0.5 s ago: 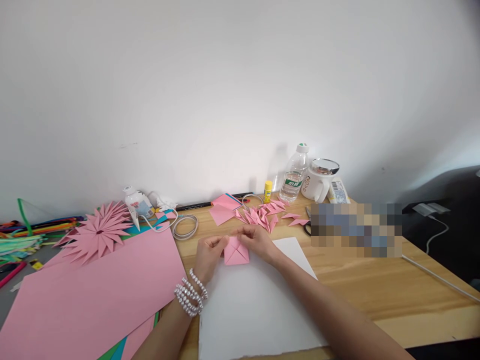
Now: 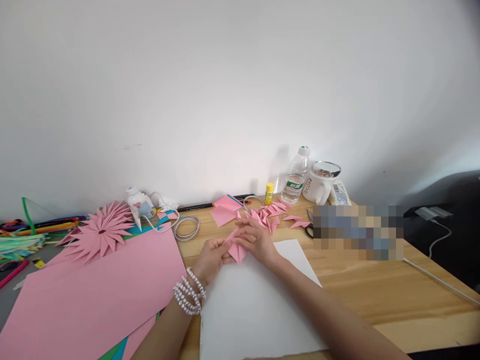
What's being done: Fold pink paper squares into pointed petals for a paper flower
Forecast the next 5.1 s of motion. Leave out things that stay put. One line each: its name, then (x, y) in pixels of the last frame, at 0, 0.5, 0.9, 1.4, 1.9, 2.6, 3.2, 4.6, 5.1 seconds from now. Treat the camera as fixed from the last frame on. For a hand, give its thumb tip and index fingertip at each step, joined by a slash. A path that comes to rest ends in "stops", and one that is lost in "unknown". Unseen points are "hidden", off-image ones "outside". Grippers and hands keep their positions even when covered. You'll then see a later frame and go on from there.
small folded pink paper: (235, 247) (227, 233) (229, 232) stops
left hand: (234, 240)/(239, 245) (228, 236)/(231, 236) (234, 240)/(239, 230) (232, 238)/(237, 233) (231, 238)/(227, 228) (229, 238)/(228, 232) (228, 237)/(225, 231) (231, 238)/(230, 235) (230, 235)/(232, 239)
right hand: (236, 238)/(237, 239) (233, 245)/(229, 247) (234, 239)/(235, 241) (234, 242)/(241, 238) (235, 236)/(234, 239) (236, 237)/(237, 236) (237, 236)/(238, 237) (235, 239)/(238, 238) (235, 239)/(238, 234)

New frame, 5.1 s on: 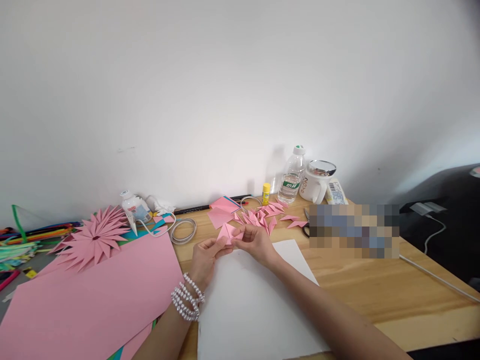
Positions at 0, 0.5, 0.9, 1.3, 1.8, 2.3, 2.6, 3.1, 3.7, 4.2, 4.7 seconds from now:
left hand: (227, 239)/(229, 242) (229, 241)/(229, 244) (230, 243)/(229, 235) (233, 245)/(231, 242) (233, 245)/(229, 243) (231, 245)/(228, 243) (231, 245)/(228, 244) (234, 247)/(229, 240) (233, 247)/(232, 235) (230, 244)/(228, 235) (230, 241)/(231, 233)
right hand: (232, 243)/(235, 237) (231, 246)/(235, 235) (231, 245)/(231, 239) (231, 246)/(230, 240) (233, 252)/(228, 244) (233, 250)/(226, 243) (234, 252)/(225, 239) (233, 248)/(229, 243) (238, 238)/(233, 234) (237, 239)/(233, 235) (236, 242)/(234, 239)

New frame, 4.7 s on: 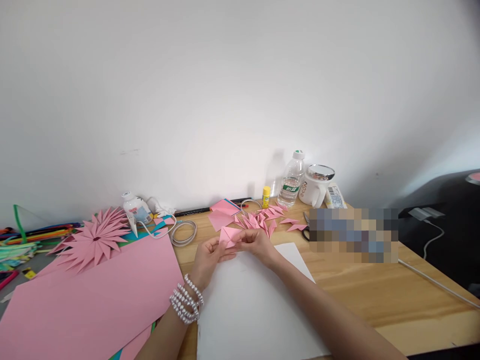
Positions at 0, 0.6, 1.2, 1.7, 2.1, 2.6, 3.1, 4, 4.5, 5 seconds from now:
small folded pink paper: (229, 237) (233, 244) (232, 251) stops
left hand: (231, 243)/(232, 235) (231, 244)/(233, 243) (228, 244)/(225, 242) (230, 242)/(226, 239) (229, 244)/(227, 242) (228, 242)/(226, 242) (226, 243)/(226, 245) (229, 243)/(230, 247) stops
right hand: (236, 245)/(235, 241) (234, 242)/(234, 238) (232, 243)/(232, 247) (234, 245)/(231, 244) (235, 246)/(233, 246) (230, 255)/(235, 244) (230, 253)/(231, 245) (232, 252)/(237, 244) (233, 255)/(236, 245) (234, 250)/(228, 241)

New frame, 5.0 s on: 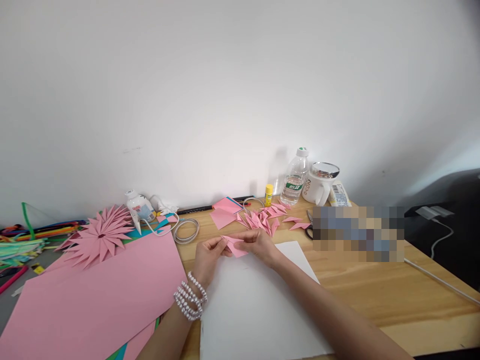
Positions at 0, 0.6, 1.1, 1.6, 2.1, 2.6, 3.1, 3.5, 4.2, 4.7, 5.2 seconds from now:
small folded pink paper: (235, 247) (235, 249) (235, 249) (236, 250) (236, 252) (237, 251) (239, 252) (239, 249) (240, 253) (238, 240) (237, 237)
left hand: (229, 239)/(231, 246) (228, 238)/(232, 249) (226, 234)/(234, 247) (232, 239)/(233, 249) (233, 242)/(232, 251) (232, 242)/(232, 250) (237, 246)/(235, 249) (231, 239)/(234, 247) (234, 241)/(233, 250) (233, 240)/(232, 247) (236, 244)/(236, 249)
right hand: (236, 247)/(230, 238) (235, 251)/(229, 239) (236, 249)/(229, 239) (234, 251)/(235, 238) (234, 246)/(237, 250) (235, 244)/(237, 246) (234, 256)/(244, 251) (236, 252)/(245, 248) (233, 246)/(243, 248) (235, 239)/(239, 239) unknown

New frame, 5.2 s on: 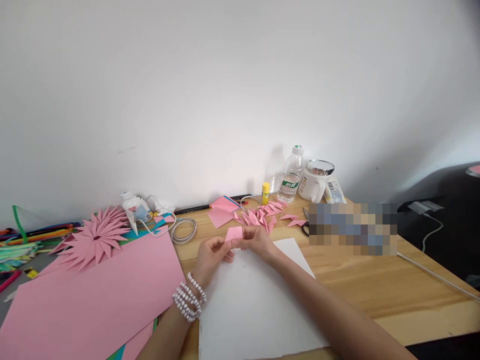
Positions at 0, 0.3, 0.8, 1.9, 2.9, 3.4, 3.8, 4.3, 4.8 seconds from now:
small folded pink paper: (234, 236) (233, 234) (229, 241) stops
left hand: (234, 243)/(234, 248) (234, 242)/(234, 248) (232, 241)/(231, 242) (230, 242)/(227, 238) (229, 241)/(227, 239) (227, 240)/(224, 232) (226, 240)/(224, 231) (226, 241)/(225, 242) (228, 239)/(227, 234)

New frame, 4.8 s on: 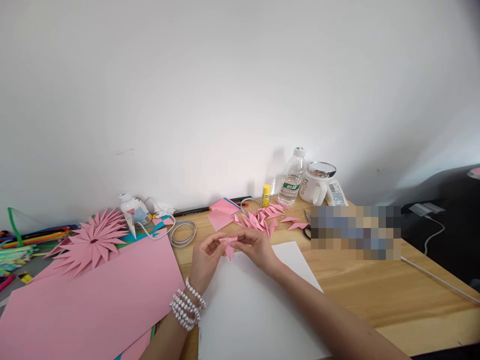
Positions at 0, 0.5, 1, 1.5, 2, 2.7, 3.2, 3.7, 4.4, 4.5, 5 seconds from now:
small folded pink paper: (229, 247) (230, 252) (230, 258) (230, 244) (227, 239) stops
left hand: (228, 243)/(227, 238) (230, 245)/(230, 244) (231, 247)/(231, 253) (227, 244)/(229, 249) (227, 241)/(225, 234) (230, 246)/(226, 245) (230, 244)/(229, 247) (232, 245)/(230, 247) (232, 245)/(229, 246) (232, 244)/(227, 244) (233, 246)/(230, 249)
right hand: (232, 245)/(229, 240) (232, 246)/(232, 242) (230, 247)/(238, 252) (232, 241)/(234, 247) (231, 244)/(231, 240) (232, 241)/(232, 241) (231, 246)/(229, 244) (231, 245)/(231, 243) stops

